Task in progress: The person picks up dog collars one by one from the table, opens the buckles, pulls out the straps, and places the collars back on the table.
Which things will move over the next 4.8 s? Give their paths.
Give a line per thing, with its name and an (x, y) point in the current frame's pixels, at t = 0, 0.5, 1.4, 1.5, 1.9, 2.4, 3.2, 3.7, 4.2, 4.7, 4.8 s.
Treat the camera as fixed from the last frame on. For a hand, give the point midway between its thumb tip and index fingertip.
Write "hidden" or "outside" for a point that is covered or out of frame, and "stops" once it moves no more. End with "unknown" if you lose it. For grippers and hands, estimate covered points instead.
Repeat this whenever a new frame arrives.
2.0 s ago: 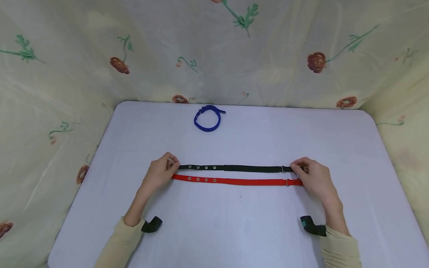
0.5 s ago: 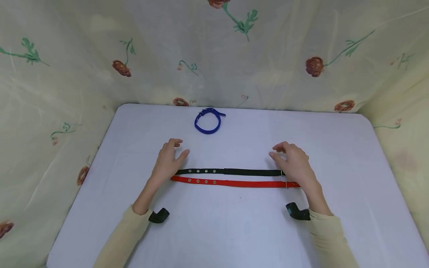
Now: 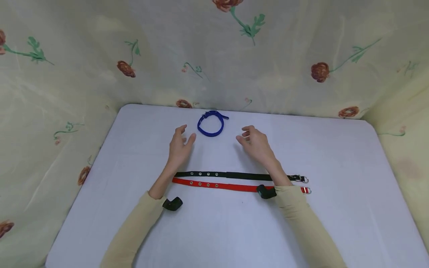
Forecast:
blue dog collar: (211, 124) (211, 124) (209, 130) (209, 132) (208, 138) (214, 157) (222, 192) (225, 199) (231, 202) (234, 207) (235, 208)
left hand: (200, 130) (207, 125) (207, 131) (207, 133) (207, 140) (214, 156) (223, 187) (229, 191) (233, 193) (238, 195) (238, 194)
right hand: (246, 134) (231, 129) (228, 135) (228, 136) (227, 144) (230, 161) (240, 193) (242, 198) (247, 198) (239, 196) (238, 195)

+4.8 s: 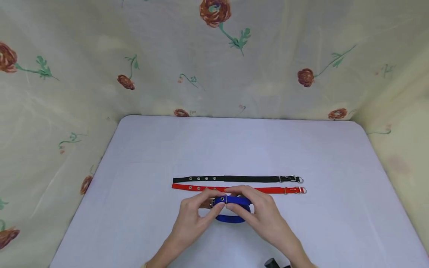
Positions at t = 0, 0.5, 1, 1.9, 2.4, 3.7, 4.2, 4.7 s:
right hand: (234, 195) (233, 196) (237, 194) (235, 196) (237, 193) (238, 193) (239, 194) (245, 192)

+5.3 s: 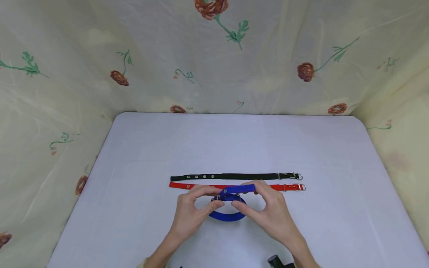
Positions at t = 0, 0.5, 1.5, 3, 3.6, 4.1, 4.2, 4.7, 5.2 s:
blue dog collar: (230, 202) (227, 200) (227, 198) (227, 209) (226, 214) (232, 211) (232, 209) (229, 212) (232, 210)
right hand: (242, 191) (235, 189) (239, 188) (237, 197) (235, 201) (242, 194) (242, 193) (240, 197) (250, 188)

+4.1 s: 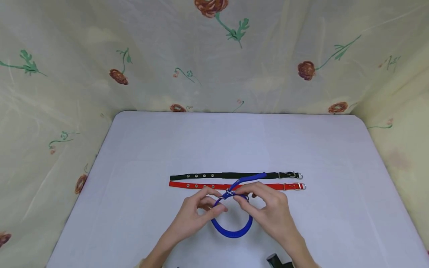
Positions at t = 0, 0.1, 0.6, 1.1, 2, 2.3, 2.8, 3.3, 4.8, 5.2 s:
blue dog collar: (232, 210) (232, 209) (229, 212) (232, 209) (232, 211) (232, 213) (235, 211) (232, 213) (235, 217) (235, 192)
left hand: (232, 197) (231, 198) (233, 196) (229, 194) (232, 194) (232, 193) (230, 192) (232, 192) (210, 182) (184, 164)
right hand: (242, 193) (242, 193) (240, 197) (250, 187) (244, 191) (246, 187) (252, 184) (243, 190) (270, 177) (297, 159)

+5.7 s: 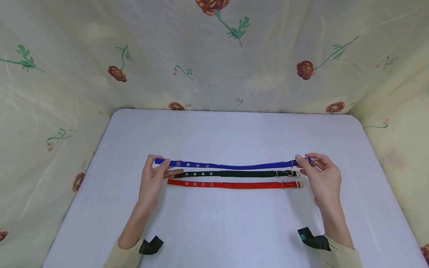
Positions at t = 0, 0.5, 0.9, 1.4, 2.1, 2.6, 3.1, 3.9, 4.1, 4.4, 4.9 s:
left hand: (181, 158) (184, 156) (187, 157) (189, 157) (188, 162) (187, 158) (196, 175) (194, 181) stops
right hand: (303, 154) (294, 158) (287, 159) (287, 159) (288, 160) (289, 159) (289, 173) (283, 185) (284, 182) (284, 178) (286, 179)

